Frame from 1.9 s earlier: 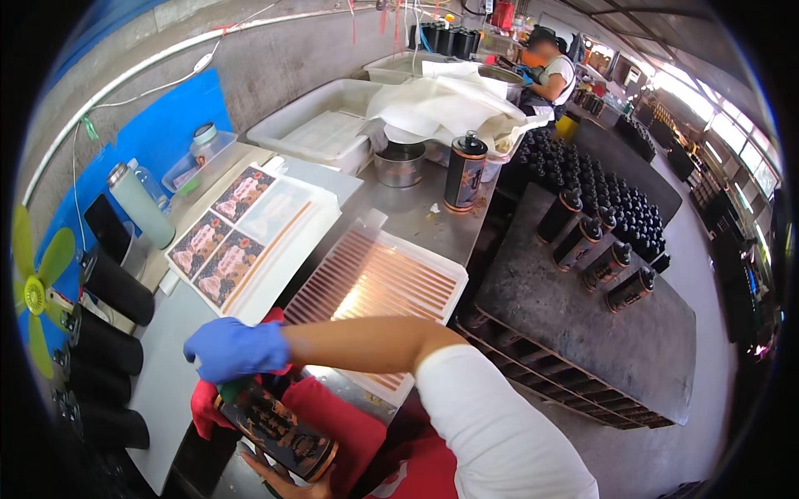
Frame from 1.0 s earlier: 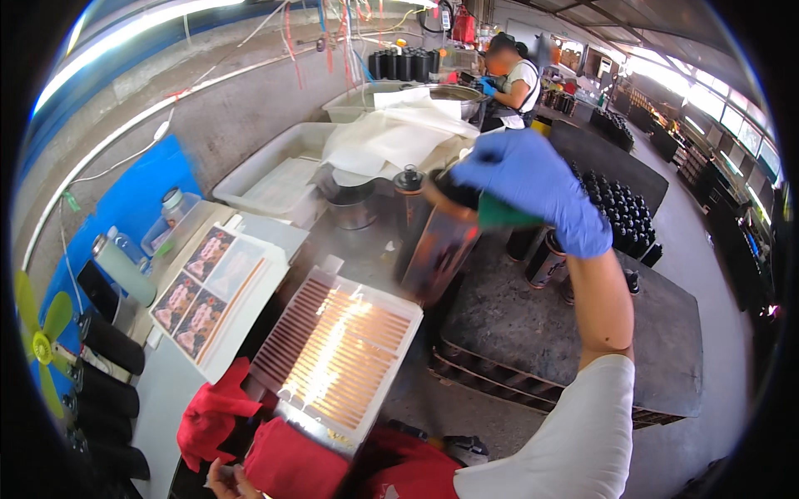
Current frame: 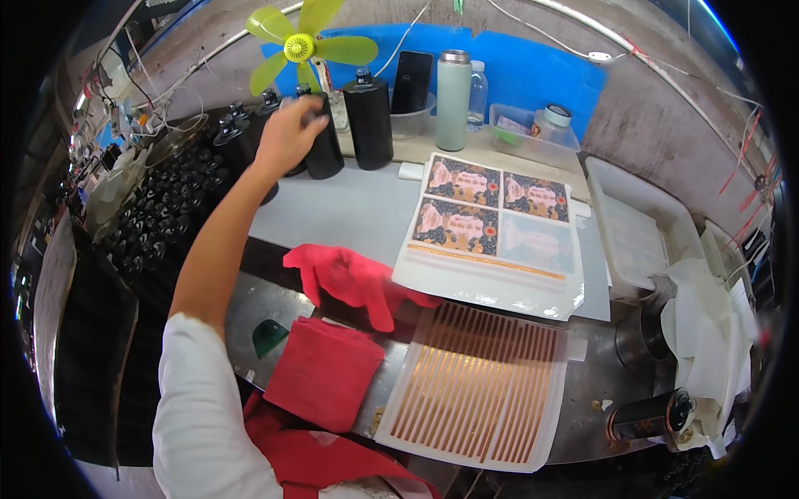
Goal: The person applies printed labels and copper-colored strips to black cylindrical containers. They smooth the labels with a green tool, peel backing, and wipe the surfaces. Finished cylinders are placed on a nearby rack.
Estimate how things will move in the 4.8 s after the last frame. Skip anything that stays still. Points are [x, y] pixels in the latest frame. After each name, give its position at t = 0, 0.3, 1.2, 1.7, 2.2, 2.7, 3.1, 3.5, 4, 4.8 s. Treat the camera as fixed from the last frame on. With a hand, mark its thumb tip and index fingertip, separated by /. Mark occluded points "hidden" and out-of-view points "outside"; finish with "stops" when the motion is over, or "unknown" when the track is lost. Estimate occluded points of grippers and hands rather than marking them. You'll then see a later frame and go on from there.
black cylindrical bottle: [368, 122] [370, 123] [316, 339] [329, 339] [329, 336] [316, 331] [316, 331] [316, 331] [313, 331] [321, 335]
printed decorative label: [536, 197] [536, 197] [536, 197] [540, 180] [375, 321] [318, 356] [329, 355] [328, 351] [328, 349] [334, 343]
green scraper: hidden hidden [575, 242] [568, 214] [403, 389] [348, 380] [360, 366] [361, 359] [353, 358] [349, 393]
left hand: [325, 123]/[319, 109] [375, 76]/[360, 69] [344, 276]/[339, 275] [321, 343]/[342, 307] [322, 341]/[332, 297] [259, 319]/[297, 319] [306, 300]/[308, 305] [309, 291]/[308, 297] [329, 305]/[317, 271] [300, 326]/[299, 281]
right hand: [668, 494]/outside [677, 498]/outside [568, 215]/[584, 225] [573, 170]/[583, 171] [413, 320]/[418, 308] [336, 326]/[347, 324] [352, 317]/[359, 320] [357, 311]/[362, 315] [346, 309]/[363, 312] [344, 349]/[355, 348]

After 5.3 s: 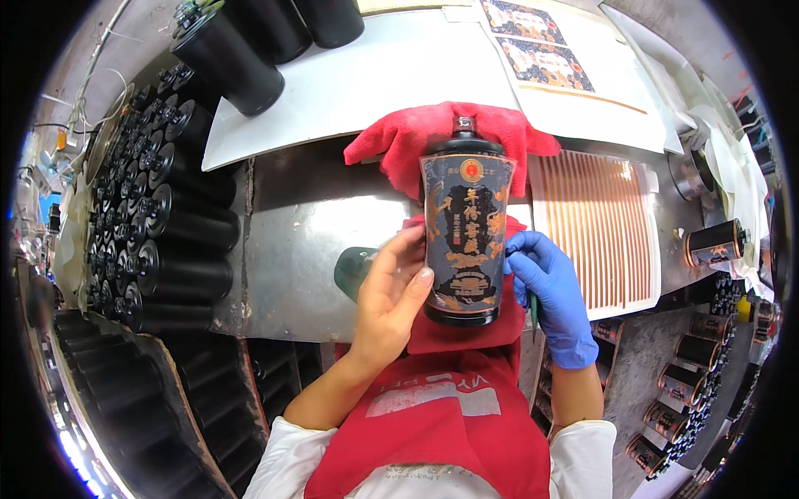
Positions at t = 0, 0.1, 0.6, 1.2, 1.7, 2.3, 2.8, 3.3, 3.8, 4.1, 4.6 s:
black cylindrical bottle: [466, 231] [466, 230] [469, 228] [466, 228] [474, 219] [491, 223] [466, 232] [494, 243] [502, 236] [476, 228] [474, 217]
printed decorative label: [466, 235] [466, 235] [463, 233] [460, 232] [478, 213] [514, 221] [488, 245] [515, 255] [520, 241] [482, 234] [476, 221]
green scraper: [533, 308] [530, 311] [535, 315] [538, 310] [533, 280] [526, 244] [472, 218] [505, 226] [536, 234] [553, 239] [486, 89]
left hand: [432, 276]/[423, 230] [444, 289]/[425, 229] [442, 297]/[429, 225] [424, 245]/[413, 184] [464, 226]/[447, 162] [440, 172]/[431, 148] [396, 159]/[412, 150] [408, 217]/[404, 180] [433, 261]/[421, 196] [446, 200]/[434, 175] [389, 209]/[379, 194]
right hand: [508, 261]/[508, 249] [503, 264]/[507, 248] [502, 281]/[507, 248] [520, 262]/[524, 219] [481, 265]/[516, 177] [490, 163]/[489, 177] [450, 153]/[461, 181] [497, 172]/[458, 174] [533, 166]/[497, 181] [567, 234]/[560, 209] [489, 112]/[481, 83]

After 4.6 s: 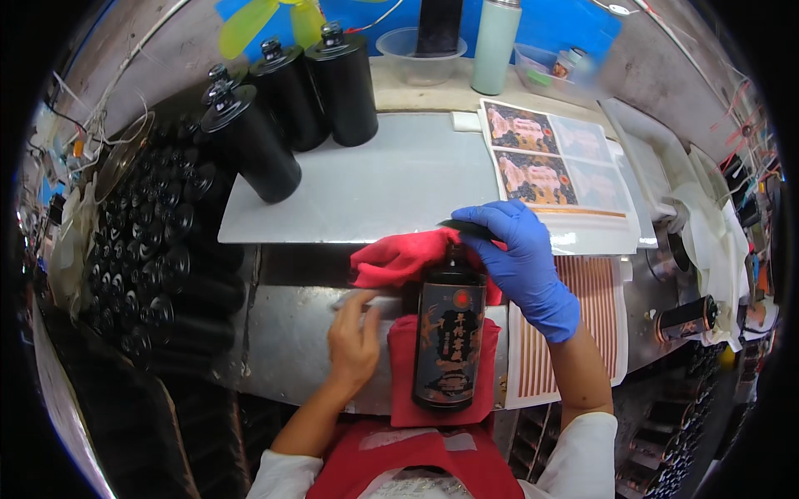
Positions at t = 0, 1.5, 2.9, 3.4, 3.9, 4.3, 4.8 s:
printed decorative label: [449, 342] [449, 342] [436, 340] [449, 341] [455, 329] [454, 365] [455, 343]
green scraper: [467, 228] [487, 344] [490, 288] [484, 339] [435, 389] [417, 286] [611, 283]
green scraper: hidden [400, 342] [355, 361] stops
left hand: [380, 311]/[372, 296] [403, 324]/[394, 315] [406, 392]/[376, 330] [434, 394]/[409, 344] [441, 405]/[397, 362] [447, 416]/[387, 358] [453, 417]/[415, 333]
right hand: [467, 247]/[463, 225] [484, 333]/[493, 310] [487, 303]/[495, 290] [480, 357]/[487, 339] [460, 408]/[446, 400] [447, 315]/[431, 300] [621, 250]/[616, 225]

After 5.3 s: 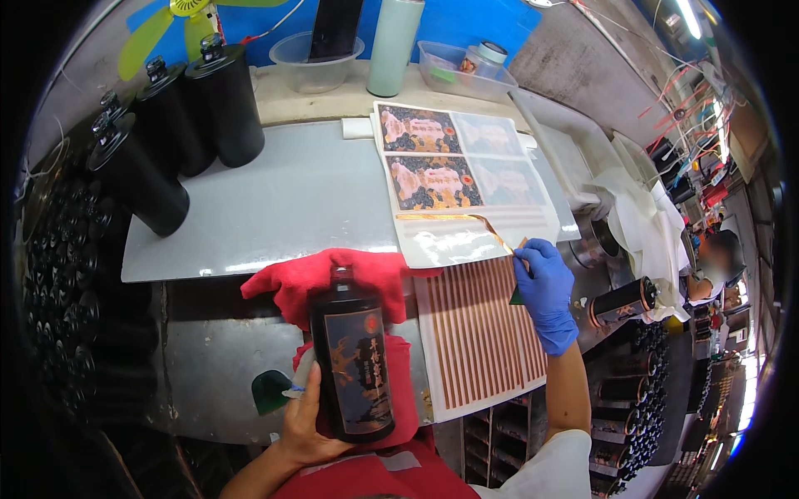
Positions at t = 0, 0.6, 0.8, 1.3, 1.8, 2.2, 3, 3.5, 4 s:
green scraper: [518, 294] [485, 327] [443, 324] [473, 331] [515, 462] [457, 370] [453, 342] stops
copper-colored strip: [474, 220] [439, 243] [440, 247] [445, 260] [405, 451] [356, 329] [354, 303] [354, 304] [348, 307]
left hand: [370, 426]/[311, 361] [365, 428]/[319, 374] [365, 425]/[326, 377] [367, 440]/[325, 379] [369, 426]/[387, 416] [315, 333]/[315, 329] [316, 307]/[313, 306] [314, 309]/[313, 307] [310, 305]/[303, 306]
right hand: [515, 262]/[517, 253] [460, 288]/[465, 273] [442, 273]/[452, 266] [469, 277]/[468, 268] [454, 428]/[443, 415] [407, 320]/[407, 321] [406, 295]/[409, 298] stops

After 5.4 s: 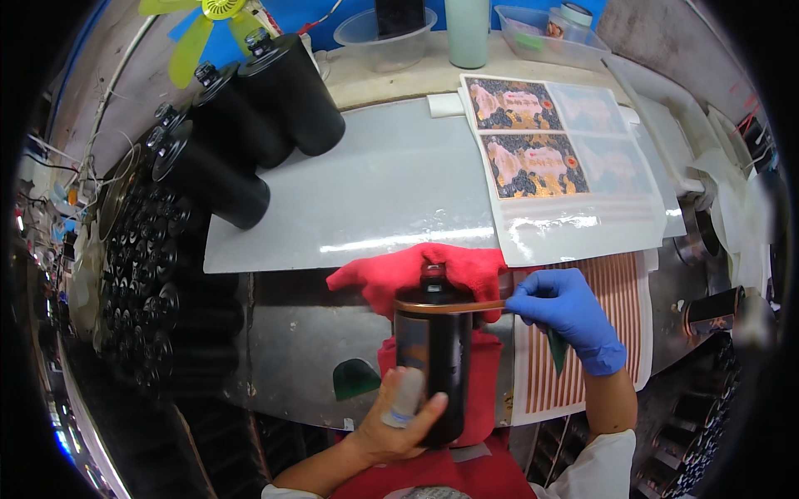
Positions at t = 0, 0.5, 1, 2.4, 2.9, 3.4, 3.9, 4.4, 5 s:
printed decorative label: [411, 349] hidden hidden hidden hidden hidden [429, 368] [441, 370] [455, 372]
green scraper: [557, 349] [527, 361] [517, 364] [517, 360] [519, 364] [559, 322] [496, 311] [492, 313] [486, 310]
copper-colored strip: [449, 307] [437, 312] [436, 310] [443, 309] [426, 307] [437, 303] [432, 297] [428, 299] [424, 298]
left hand: [438, 435]/[439, 396] [450, 444]/[439, 393] [454, 449]/[446, 388] [434, 300]/[385, 240] [444, 303]/[384, 240] [486, 389]/[392, 288] [427, 445]/[379, 359] [426, 445]/[394, 378] [437, 443]/[404, 382]
right hand: [510, 303]/[510, 306] [477, 307]/[477, 310] [469, 306]/[473, 307] [480, 301]/[471, 291] [485, 299]/[478, 298] [558, 313]/[560, 282] [497, 304]/[511, 271] [492, 302]/[507, 270] [484, 302]/[499, 269]

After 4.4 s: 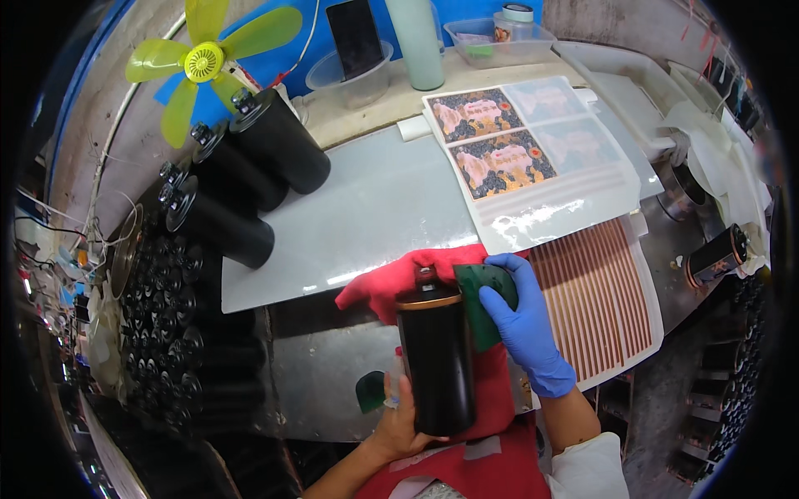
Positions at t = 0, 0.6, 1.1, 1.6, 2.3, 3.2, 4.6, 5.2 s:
green scraper: [484, 301] [478, 298] [488, 304] [574, 426] [574, 460] [575, 465] [599, 413] [598, 410]
copper-colored strip: hidden hidden hidden hidden [559, 377] [521, 426] [501, 410] [505, 410]
left hand: [453, 440]/[410, 378] [463, 436]/[419, 379] [441, 417]/[382, 321] [446, 425]/[403, 340] [428, 453]/[404, 396] [438, 477]/[443, 470] [426, 427]/[423, 426] [437, 425]/[411, 408]
right hand: [482, 290]/[490, 260] [475, 291]/[483, 260] [499, 298]/[505, 271] [589, 385]/[585, 395] [574, 432]/[568, 417] [551, 442]/[554, 436] [584, 376]/[585, 378] [581, 373]/[582, 374]

